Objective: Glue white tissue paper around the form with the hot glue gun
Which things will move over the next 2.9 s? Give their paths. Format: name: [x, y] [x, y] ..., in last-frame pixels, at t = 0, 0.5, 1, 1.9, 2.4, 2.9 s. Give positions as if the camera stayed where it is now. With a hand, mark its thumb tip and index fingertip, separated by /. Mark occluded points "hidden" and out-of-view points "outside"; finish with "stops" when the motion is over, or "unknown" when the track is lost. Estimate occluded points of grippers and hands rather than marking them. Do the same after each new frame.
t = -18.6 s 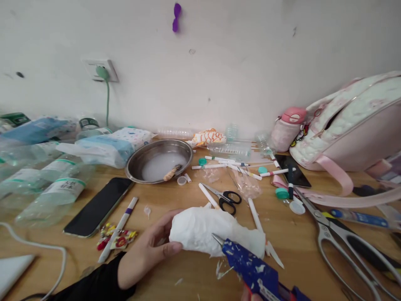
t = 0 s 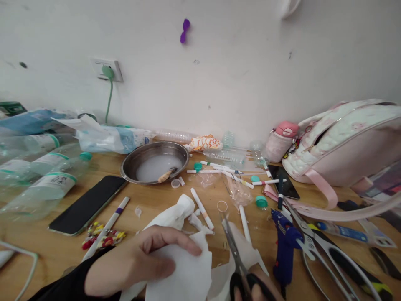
white paper-covered form: [164, 224] [164, 224] [164, 224] [179, 241] [201, 249] hidden
small black scissors: hidden hidden [234, 278] [267, 177] stops
rounded white tissue piece: [182, 272] [172, 202] [162, 188] [167, 191] [178, 205] [194, 223]
white tissue offcut: [235, 263] [235, 263] [222, 299] [285, 178] stops
left hand: [181, 269]/[194, 253] [168, 198]/[176, 195] [155, 194]/[165, 180] [179, 248]/[161, 187] [176, 246]/[173, 195] [191, 234]/[197, 223]

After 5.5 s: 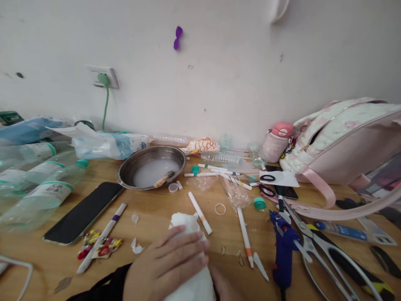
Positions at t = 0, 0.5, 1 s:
white paper-covered form: [193, 272] [206, 263] [211, 268]
rounded white tissue piece: [190, 242] [202, 247] [202, 248]
left hand: outside/[207, 261] outside/[209, 254] [191, 286]/[198, 243]

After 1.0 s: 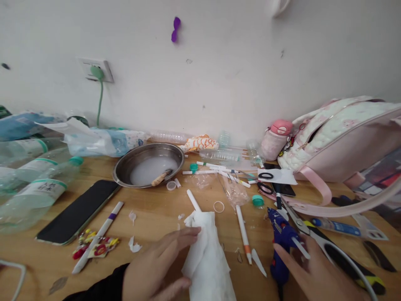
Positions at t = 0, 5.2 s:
rounded white tissue piece: [200, 247] [211, 245]
left hand: [190, 285]/[197, 241] outside/[214, 249]

